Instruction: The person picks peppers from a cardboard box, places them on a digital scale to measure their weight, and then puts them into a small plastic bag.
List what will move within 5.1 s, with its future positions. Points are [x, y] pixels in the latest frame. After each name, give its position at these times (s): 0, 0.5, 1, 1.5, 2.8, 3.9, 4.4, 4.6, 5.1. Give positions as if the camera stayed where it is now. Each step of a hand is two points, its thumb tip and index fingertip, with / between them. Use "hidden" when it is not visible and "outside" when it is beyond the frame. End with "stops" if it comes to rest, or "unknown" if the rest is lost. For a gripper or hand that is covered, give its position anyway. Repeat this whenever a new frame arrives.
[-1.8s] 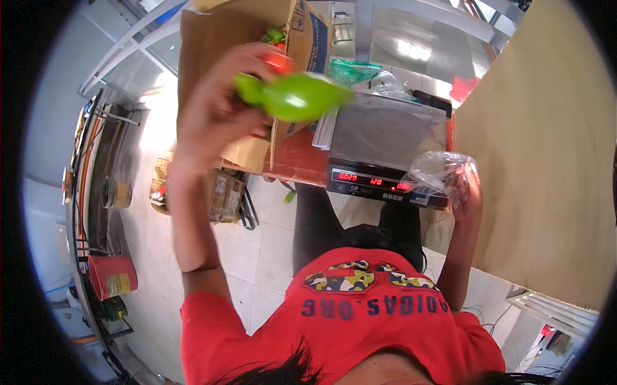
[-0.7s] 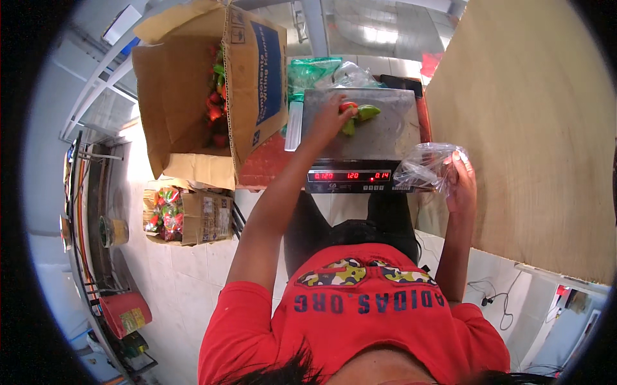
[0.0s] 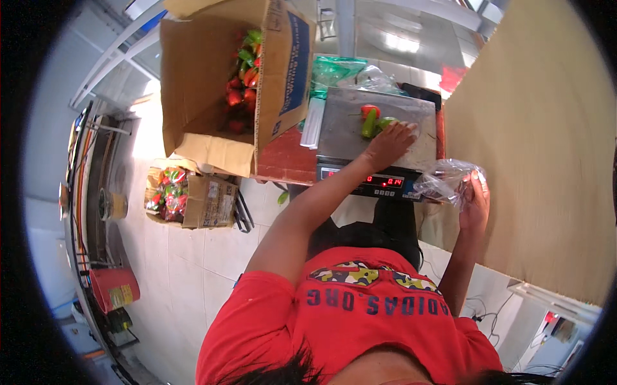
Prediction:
small clear plastic bag: [446, 181] [430, 172] [435, 176] [437, 173] [454, 181] [450, 180] [445, 179] [442, 176] [391, 176]
small orange-red pepper: hidden hidden hidden hidden hidden hidden [372, 128] [281, 132] hidden
left hand: [407, 147]/[415, 135] [213, 67]/[213, 60] [250, 87]/[242, 80] [250, 94]/[241, 85] [388, 112]/[383, 96] [404, 103]/[404, 95] [385, 134]/[388, 126] [303, 122]/[311, 110] [265, 111]/[262, 89]
right hand: [475, 172]/[469, 177] [460, 160]/[456, 164] [463, 164]/[458, 164] [467, 163]/[462, 165] [483, 176]/[474, 181] [479, 173]/[471, 178] [475, 174]/[467, 178] [470, 168]/[463, 172] [398, 173]/[394, 173]

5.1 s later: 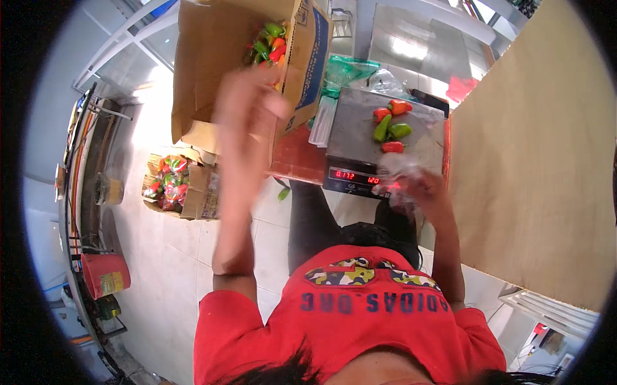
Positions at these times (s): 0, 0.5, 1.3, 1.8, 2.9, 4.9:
small clear plastic bag: [400, 180] [357, 183] [355, 154] [364, 148] [394, 141] [369, 133]
round red-orange pepper: [382, 115] [382, 115] [382, 115] [382, 115] [382, 115] [394, 118]
bright red pepper: [393, 147] [393, 147] hidden hidden [396, 164] hidden
left hand: [286, 106]/[284, 84] [346, 181]/[349, 166] [342, 153]/[346, 139] [352, 149]/[357, 132] [397, 165]/[398, 154] [349, 109]/[354, 112]
right hand: [407, 177]/[403, 177] [366, 178]/[365, 165] [377, 134]/[391, 122] [382, 134]/[391, 124] [404, 140]/[394, 138] [413, 96]/[398, 99]

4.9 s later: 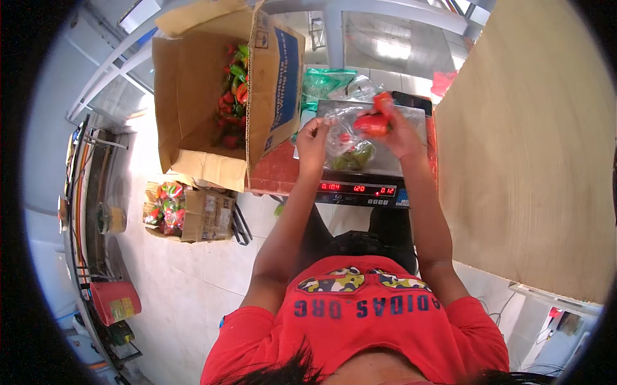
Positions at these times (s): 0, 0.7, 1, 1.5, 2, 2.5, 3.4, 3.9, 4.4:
small clear plastic bag: [349, 142] [339, 153] [340, 145] [353, 139] [357, 137] [382, 158] [382, 161] [340, 193] [401, 168]
round red-orange pepper: [371, 125] [336, 136] hidden hidden hidden hidden hidden hidden hidden
left hand: [327, 121]/[333, 124] [313, 121]/[322, 120] [312, 109]/[324, 111] [320, 84]/[330, 89] [346, 84]/[353, 88] [396, 109]/[398, 112] [381, 160]/[382, 168] [342, 188]/[350, 171] [379, 127]/[383, 137]
right hand: [388, 101]/[374, 106] [333, 144]/[335, 129] [347, 141]/[351, 133] [352, 99]/[351, 90] [375, 98]/[380, 87] [395, 140]/[395, 111] [467, 86]/[464, 85] [395, 187]/[388, 172] [391, 144]/[381, 139]

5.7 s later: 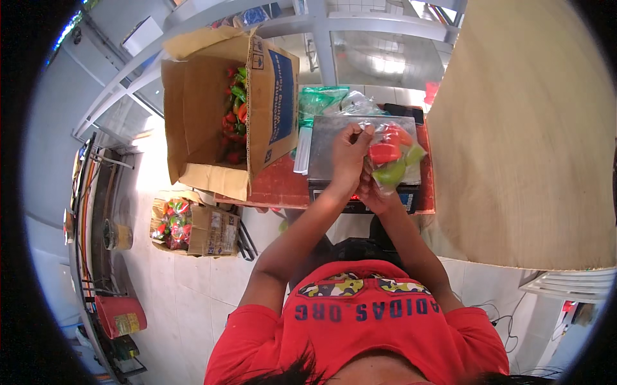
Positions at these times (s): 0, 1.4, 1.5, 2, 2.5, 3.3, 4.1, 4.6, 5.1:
small clear plastic bag: [393, 157] [411, 158] [398, 148] [366, 136] [361, 147] [355, 147] [366, 149] [360, 142] [370, 174]
left hand: [372, 130]/[369, 140] [385, 140]/[384, 148] [374, 139]/[374, 147] [370, 144]/[376, 137] [360, 146]/[372, 141] [357, 146]/[372, 140] [366, 148]/[360, 134] [363, 142]/[362, 139] [370, 159]/[369, 155]
right hand: [380, 163]/[365, 163] [392, 154]/[377, 146] [381, 156]/[367, 151] [383, 132]/[381, 134] [376, 139]/[377, 136] [369, 141]/[371, 138] [369, 137]/[368, 138] [368, 136]/[369, 138] [378, 152]/[380, 151]

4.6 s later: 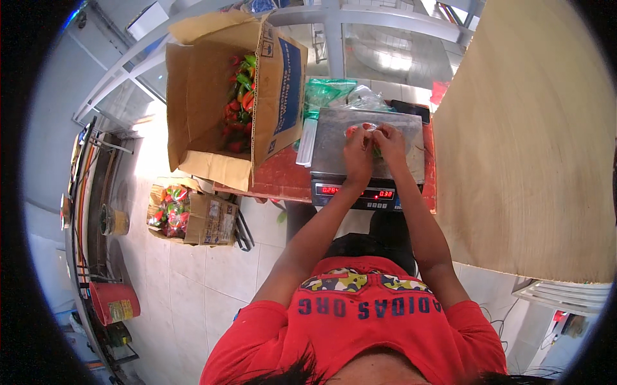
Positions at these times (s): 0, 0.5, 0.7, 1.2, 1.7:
small clear plastic bag: [367, 137] [377, 169] [369, 179] [361, 194] [295, 234]
left hand: [371, 137]/[370, 134] [378, 155]/[377, 151] [373, 162]/[372, 160] [354, 176]/[353, 172] [277, 235]/[274, 234]
right hand: [376, 131]/[377, 134] [386, 148]/[388, 147] [380, 166]/[381, 153] [369, 187]/[367, 170] [385, 172]/[377, 168]

